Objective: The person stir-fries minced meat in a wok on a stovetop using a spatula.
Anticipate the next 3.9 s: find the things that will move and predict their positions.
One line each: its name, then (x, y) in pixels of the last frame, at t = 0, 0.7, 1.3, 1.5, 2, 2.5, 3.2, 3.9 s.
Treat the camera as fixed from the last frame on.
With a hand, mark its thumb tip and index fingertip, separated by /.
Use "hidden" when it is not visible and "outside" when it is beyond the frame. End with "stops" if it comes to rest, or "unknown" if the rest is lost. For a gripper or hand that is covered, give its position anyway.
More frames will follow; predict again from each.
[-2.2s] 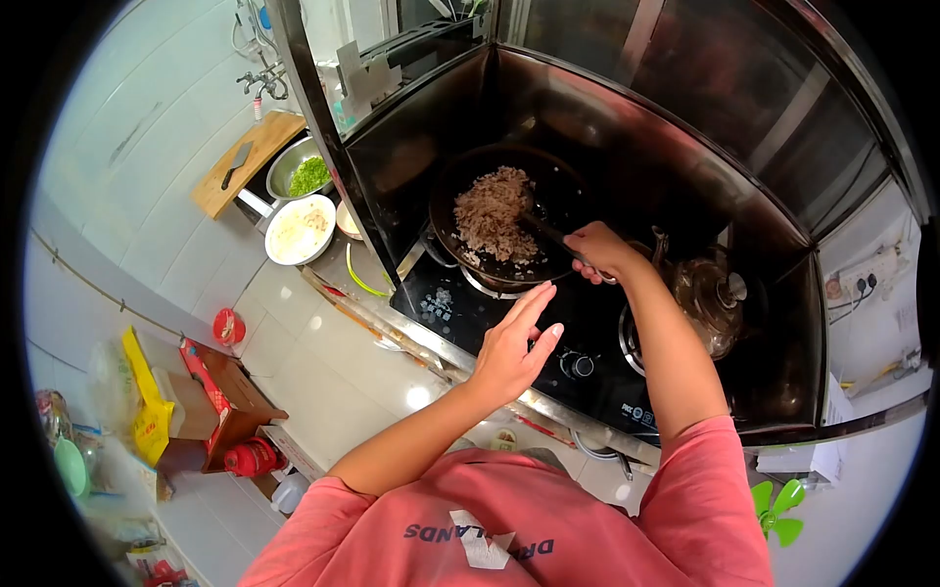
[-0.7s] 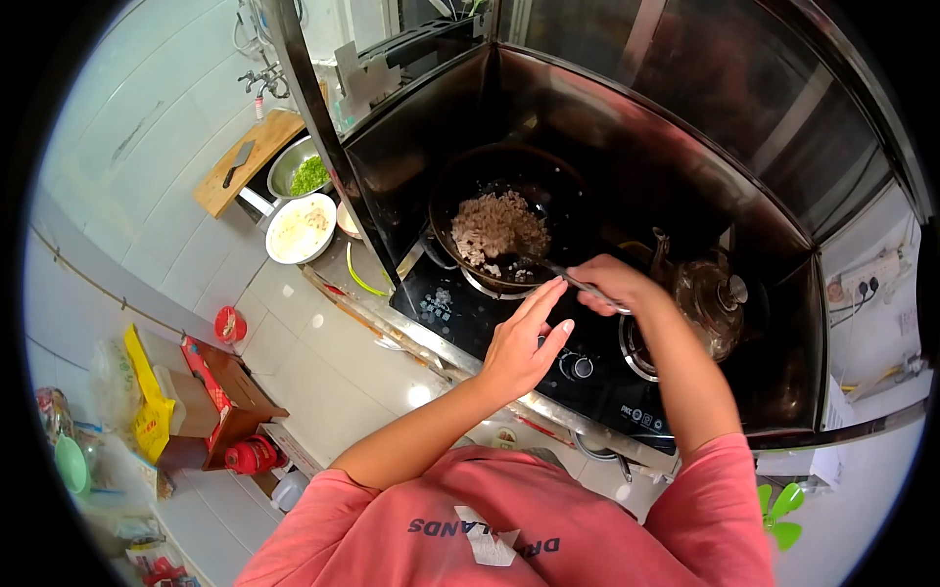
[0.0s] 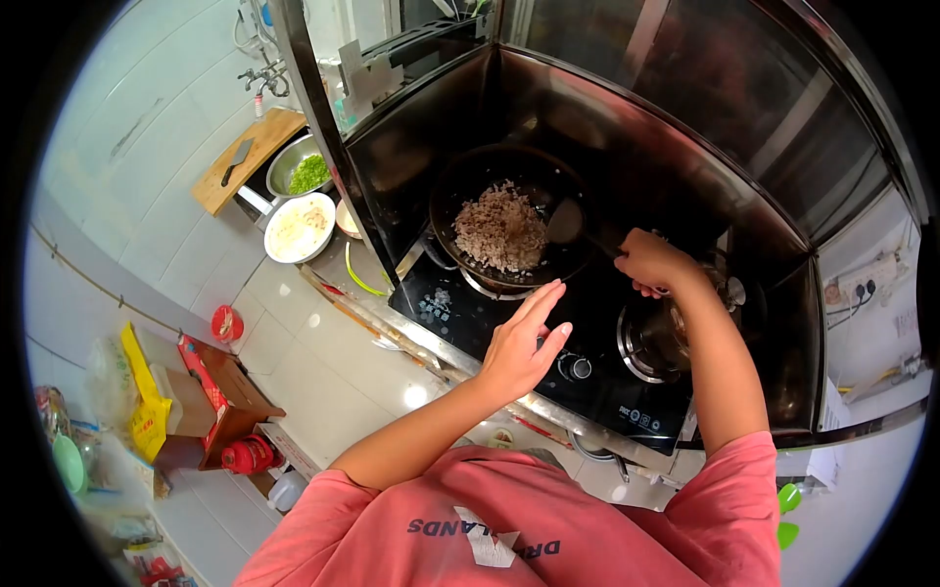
metal spatula: (595, 239) (565, 237) (553, 237) (556, 216) (529, 260) (523, 256) (506, 256) (517, 254)
minced meat: (499, 227) (497, 232) (499, 208) (503, 225) (509, 236) (504, 232) stops
left hand: (567, 329)/(561, 286) (576, 329)/(569, 288) (569, 333)/(564, 289) (567, 333)/(560, 291) (550, 336)/(550, 288) (568, 336)/(569, 292) (521, 351)/(526, 304) (538, 362)/(542, 318)
right hand: (619, 262)/(629, 271) (602, 274)/(611, 277) (566, 260)/(565, 267) (578, 262)/(574, 247) (575, 300)/(555, 265) (569, 319)/(556, 285) (544, 324)/(537, 286) (543, 309)/(547, 284)

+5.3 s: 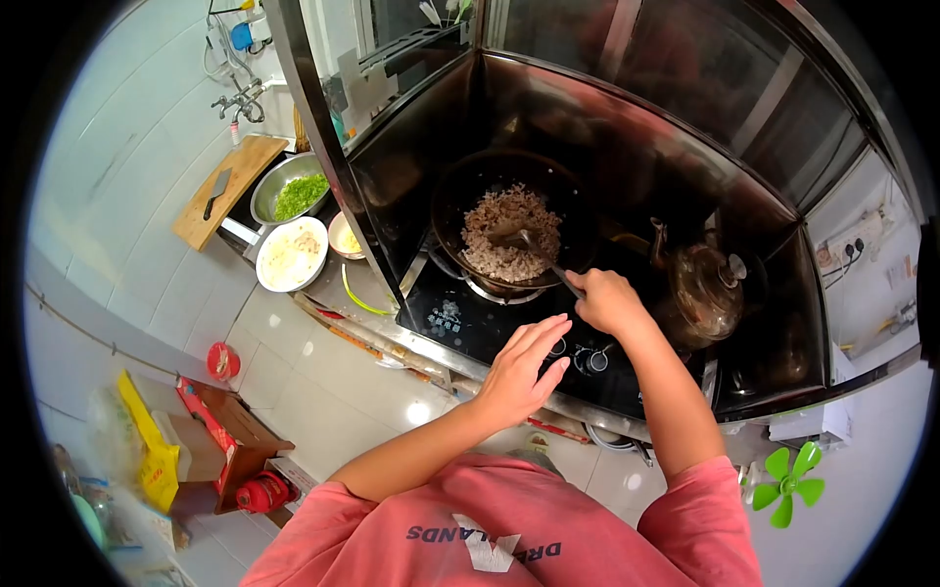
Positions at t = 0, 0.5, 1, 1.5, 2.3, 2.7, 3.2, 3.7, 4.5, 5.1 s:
metal spatula: (545, 260) (543, 260) (543, 256) (546, 239) (564, 269) (582, 243) (554, 224) (607, 252) (607, 253) (574, 225)
minced meat: (510, 235) (513, 234) (514, 232) (516, 232) (514, 225) (509, 230) (510, 228) (514, 242) (521, 237) (516, 215)
left hand: (565, 365)/(569, 324) (569, 358)/(573, 319) (566, 348)/(567, 305) (567, 343)/(569, 299) (568, 342)/(568, 299) (575, 340)/(574, 297) (586, 338)/(582, 296) (644, 301)/(637, 259) (642, 304)/(639, 269) (625, 311)/(620, 273)
right hand: (588, 300)/(575, 277) (580, 301)/(573, 285) (590, 292)/(570, 268) (573, 280)/(563, 255) (632, 315)/(610, 285) (622, 275)/(612, 255) (582, 242)/(579, 250) (638, 245)/(646, 257) (641, 249)/(652, 258) (603, 256)/(600, 245)

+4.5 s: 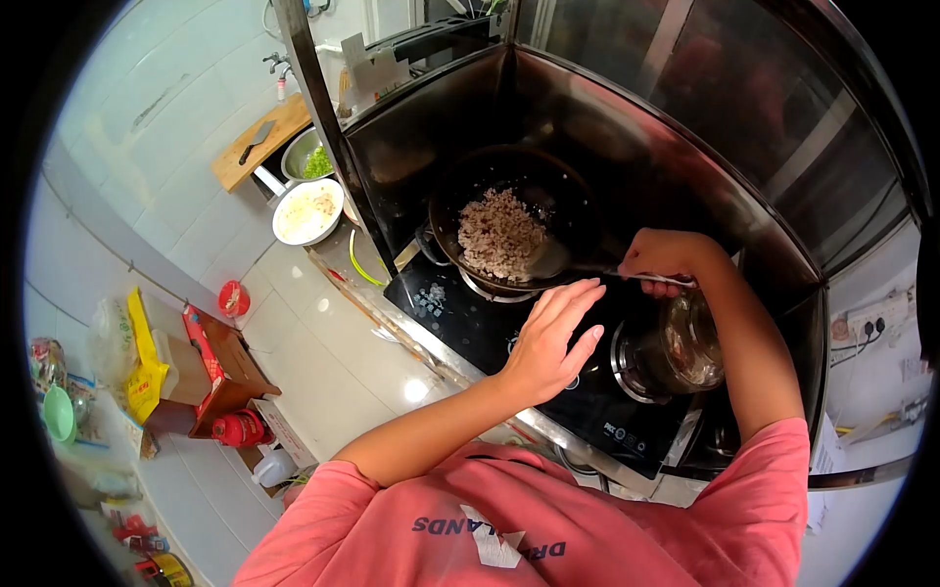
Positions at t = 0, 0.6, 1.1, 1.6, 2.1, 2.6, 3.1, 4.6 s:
metal spatula: (587, 269) (563, 233) (544, 274) (541, 254) (557, 243) (545, 258) (537, 266) (521, 247)
minced meat: (501, 235) (505, 212) (497, 233) (501, 233) (503, 229) (495, 228) (493, 227) (500, 223)
left hand: (598, 329)/(602, 290) (578, 332)/(581, 290) (569, 345)/(573, 306) (564, 351)/(570, 307) (553, 337)/(556, 316) (426, 250)/(431, 267) (426, 241)/(432, 258) (418, 232)/(421, 233)
right hand: (625, 271)/(636, 285) (586, 271)/(588, 259) (608, 326)/(579, 295) (576, 296)/(562, 269) (585, 287)/(570, 256) (593, 317)/(572, 280) (572, 323)/(558, 286) (548, 298)/(537, 268)

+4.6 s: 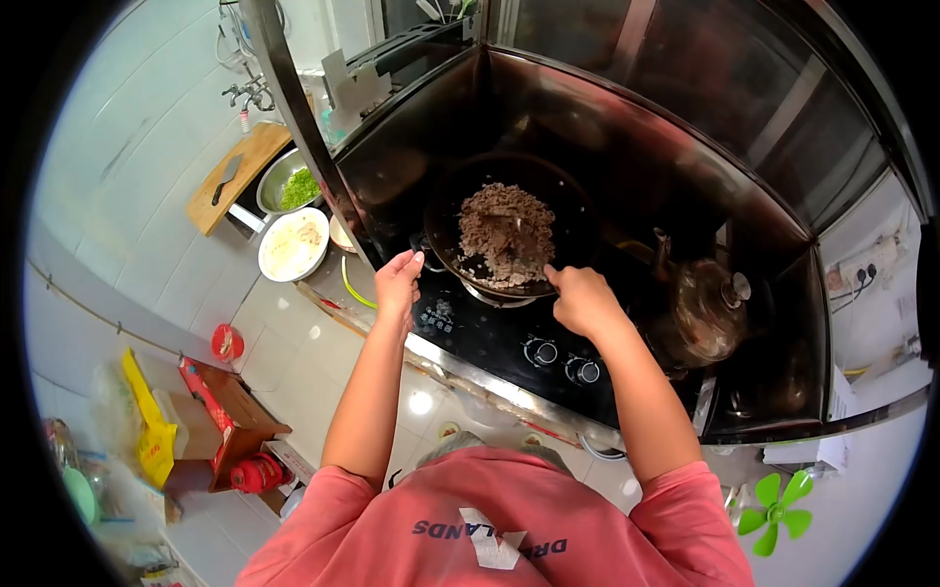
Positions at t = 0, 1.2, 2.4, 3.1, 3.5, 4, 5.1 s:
metal spatula: (530, 252) (541, 259) (568, 245) (568, 258) (548, 252) (540, 235) (556, 238)
minced meat: (505, 232) (504, 247) (505, 237) (501, 223) (501, 220) (495, 222) (485, 235)
left hand: (421, 252)/(423, 252) (424, 254)/(427, 257) (436, 263)/(441, 262) (464, 275)/(459, 302) (430, 257)/(435, 281) (438, 262)/(440, 294) (490, 308)/(476, 330)
right hand: (565, 300)/(548, 271) (586, 309)/(568, 273) (583, 277)/(577, 246) (631, 314)/(606, 281) (578, 285)/(568, 264) (561, 255)/(553, 252) (592, 269)/(594, 268)

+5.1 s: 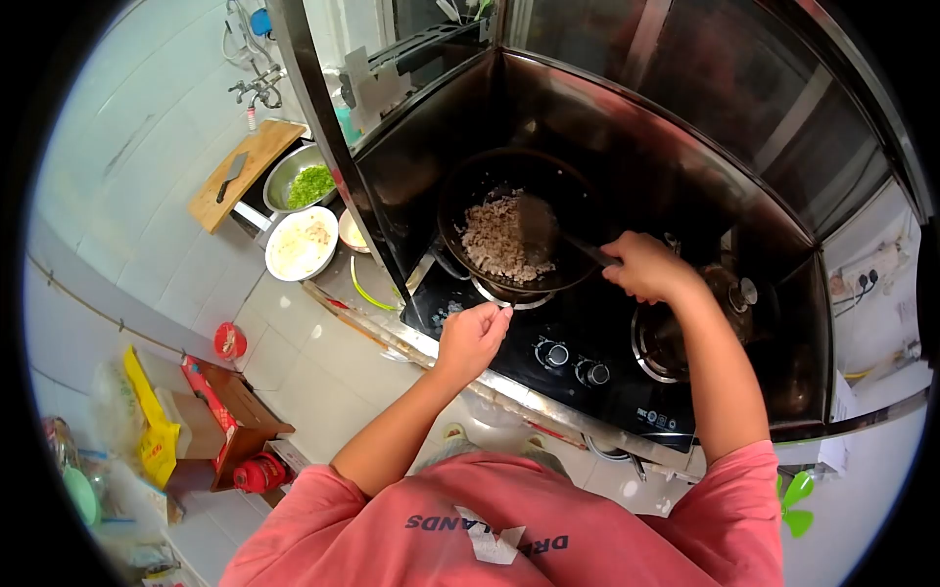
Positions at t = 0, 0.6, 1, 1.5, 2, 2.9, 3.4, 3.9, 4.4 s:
metal spatula: (574, 242) (578, 242) (577, 270) (550, 246) (563, 221) (571, 258) (540, 249) (558, 263) (540, 257)
minced meat: (504, 238) (524, 219) (528, 240) (522, 232) (519, 238) (528, 232) (528, 220) (528, 229) (532, 229)
left hand: (508, 310)/(493, 333) (588, 336)/(588, 325) (594, 349)/(597, 336) (583, 359)/(585, 348) (567, 358)/(571, 347) (575, 336)/(584, 310) (569, 345)/(577, 322) (573, 351)/(582, 329) (592, 351)/(601, 329)
right hand: (610, 273)/(610, 272) (590, 269)/(588, 269) (626, 302)/(596, 271) (579, 287)/(565, 250) (576, 251)/(566, 224) (629, 301)/(607, 282) (575, 290)/(563, 261) (605, 308)/(581, 284) (586, 297)/(568, 279)

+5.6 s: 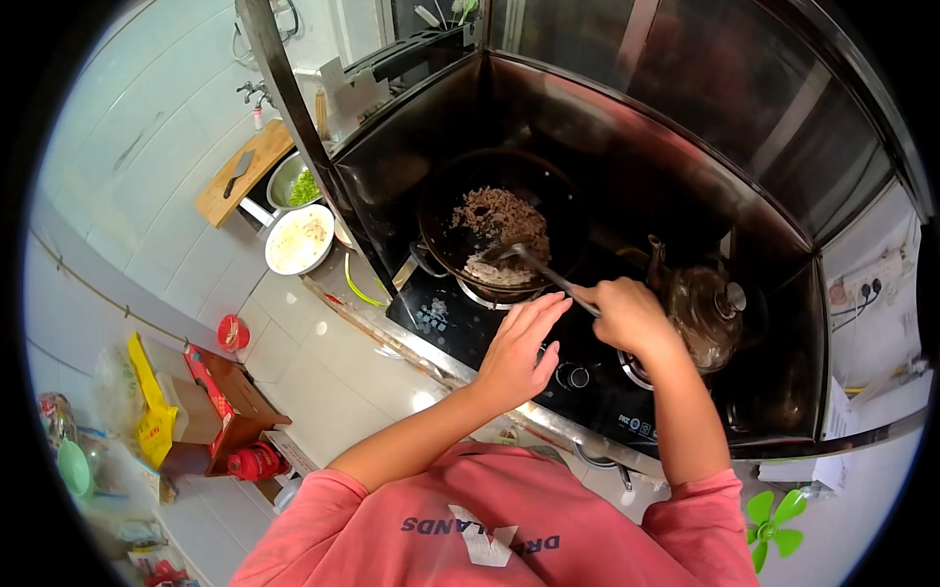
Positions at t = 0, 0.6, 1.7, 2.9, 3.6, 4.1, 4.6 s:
metal spatula: (542, 269) (519, 255) (598, 242) (541, 250) (508, 267) (507, 263) (546, 263)
right hand: (605, 318)/(578, 295) (546, 298)/(538, 274) (619, 271)/(616, 258) (556, 277)/(555, 267) (553, 329)/(539, 302) (533, 323)/(531, 296) (536, 318)/(551, 322)

